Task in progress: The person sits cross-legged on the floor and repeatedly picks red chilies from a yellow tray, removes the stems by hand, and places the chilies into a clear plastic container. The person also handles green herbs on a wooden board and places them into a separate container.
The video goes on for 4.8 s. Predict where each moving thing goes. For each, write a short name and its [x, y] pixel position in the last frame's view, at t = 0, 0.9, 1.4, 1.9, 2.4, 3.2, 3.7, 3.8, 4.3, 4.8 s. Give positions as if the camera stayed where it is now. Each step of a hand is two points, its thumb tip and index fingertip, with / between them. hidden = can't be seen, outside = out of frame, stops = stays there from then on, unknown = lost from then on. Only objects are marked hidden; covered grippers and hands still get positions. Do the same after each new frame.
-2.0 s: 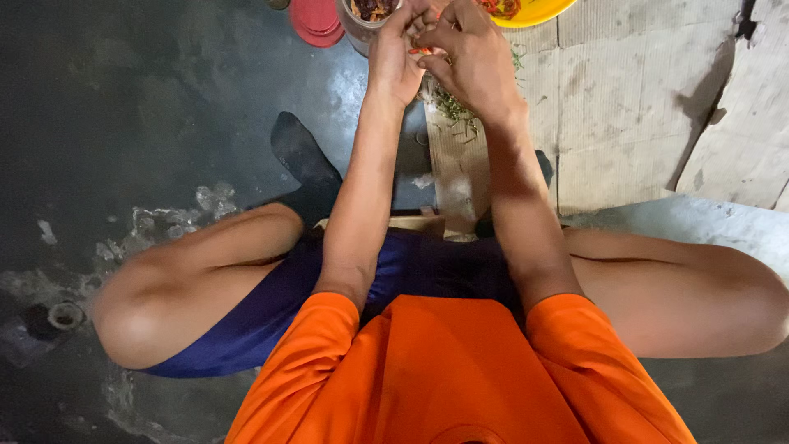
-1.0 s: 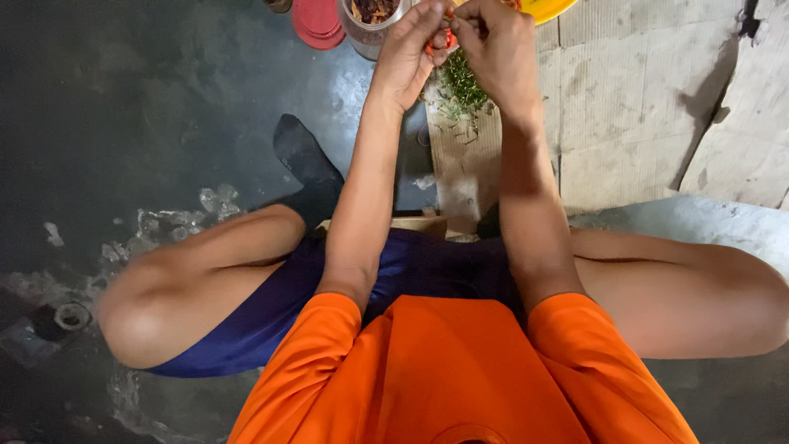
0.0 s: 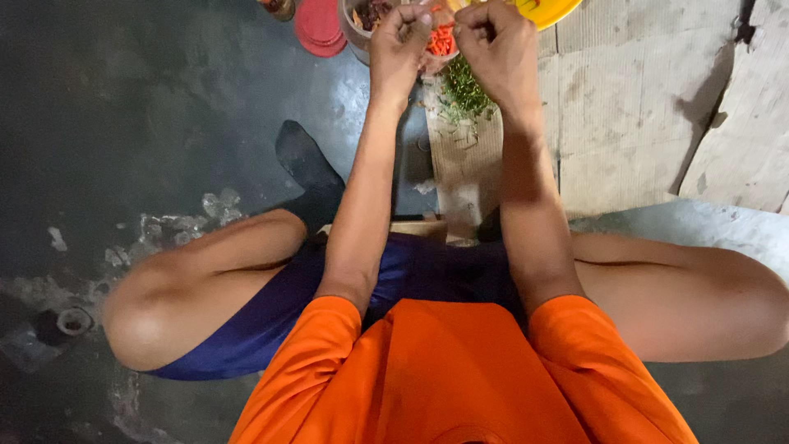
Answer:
left hand: [428, 15]/[431, 14] [442, 19]/[437, 21] [435, 28]/[429, 27] [436, 29]/[441, 22] [436, 31]/[431, 33] [435, 33]/[432, 29] [436, 30]/[432, 29] [433, 30]/[429, 25] [445, 34]/[448, 38] [396, 0]/outside
right hand: [466, 27]/[463, 17] [462, 30]/[461, 26] [480, 40]/[485, 37] [464, 34]/[465, 12] [455, 34]/[456, 22] [453, 30]/[459, 27] [452, 28]/[460, 25] [455, 26]/[462, 24] [461, 34]/[460, 26] [442, 48]/[447, 30]

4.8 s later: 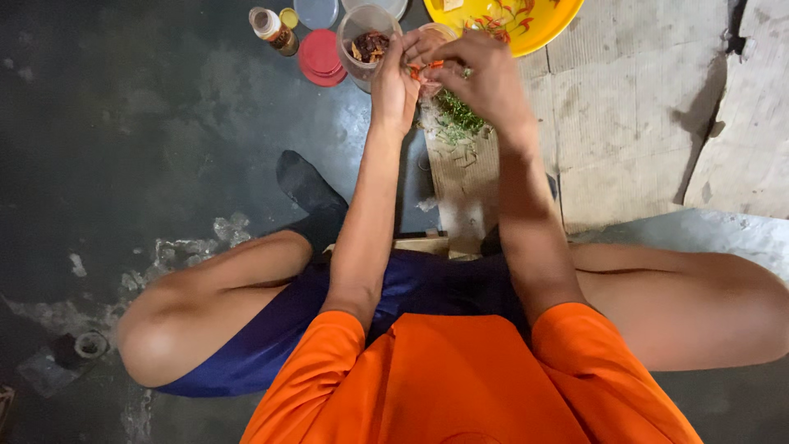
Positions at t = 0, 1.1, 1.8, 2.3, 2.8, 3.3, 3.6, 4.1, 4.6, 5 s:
small red chili: hidden hidden hidden hidden hidden hidden hidden [470, 48] [452, 64] [440, 61]
left hand: [392, 36]/[421, 33] [432, 60]/[434, 62] [432, 61]/[434, 64] [428, 60]/[429, 62] [427, 62]/[425, 60] [430, 65]/[425, 62] [417, 60]/[415, 56] [465, 94]/[461, 89] [441, 66]/[441, 66] [436, 67]/[434, 68]
right hand: [433, 76]/[437, 59] [444, 64]/[448, 55] [442, 68]/[451, 61] [443, 65]/[454, 53] [441, 65]/[441, 53] [442, 64]/[444, 59] [448, 57]/[446, 47] [472, 52]/[472, 37] [458, 69]/[459, 55] [452, 65]/[454, 56]

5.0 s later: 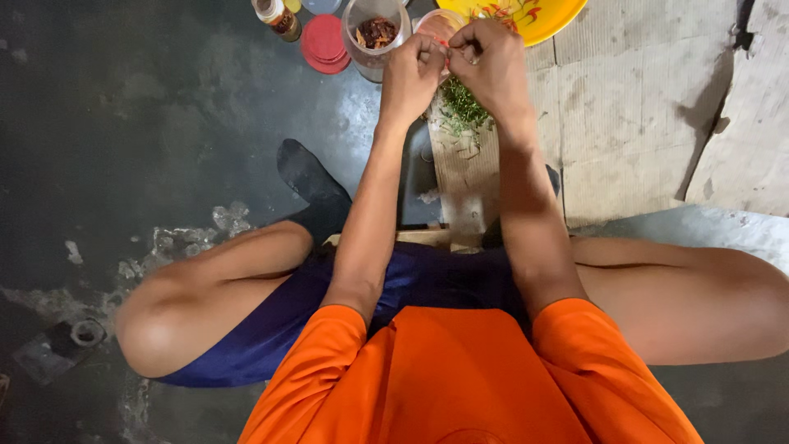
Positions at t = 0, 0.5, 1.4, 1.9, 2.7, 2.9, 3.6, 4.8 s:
bunch of red chilies with stems: [497, 16] [497, 16] [497, 16] [497, 16] [525, 41] [525, 47] [517, 55] [520, 58]
left hand: [439, 51]/[437, 52] [430, 46]/[425, 44] [510, 92]/[514, 59] [506, 77]/[491, 50] [500, 87]/[494, 50] [503, 91]/[491, 54] [499, 78]/[497, 54] [501, 66]/[492, 59]
right hand: [457, 49]/[459, 39] [456, 47]/[458, 35] [538, 56]/[545, 39] [537, 44]/[536, 13] [526, 57]/[522, 49] [511, 77]/[510, 63] [497, 78]/[491, 68] [528, 60]/[527, 51]

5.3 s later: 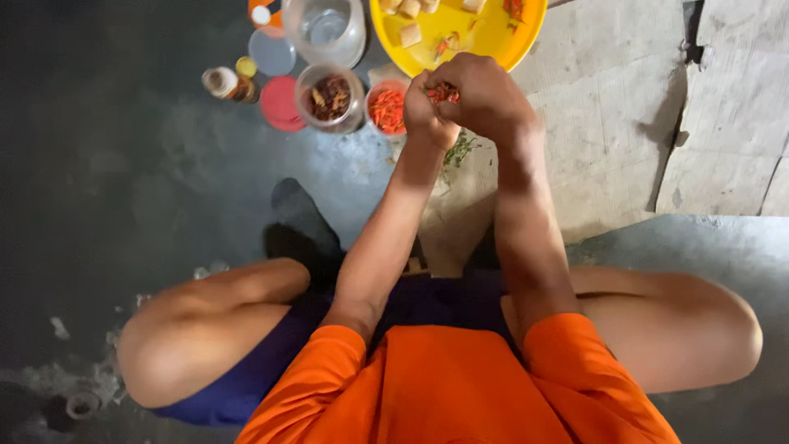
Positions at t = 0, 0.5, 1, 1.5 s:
bunch of red chilies with stems: [441, 94] [392, 105] [385, 98] [399, 107]
left hand: [424, 71]/[443, 68] [383, 66]/[405, 53] [374, 68]/[387, 69] [384, 69]/[403, 66]
right hand: [439, 104]/[430, 82] [405, 102]/[379, 85] [393, 85]/[390, 77] [389, 95]/[389, 88]

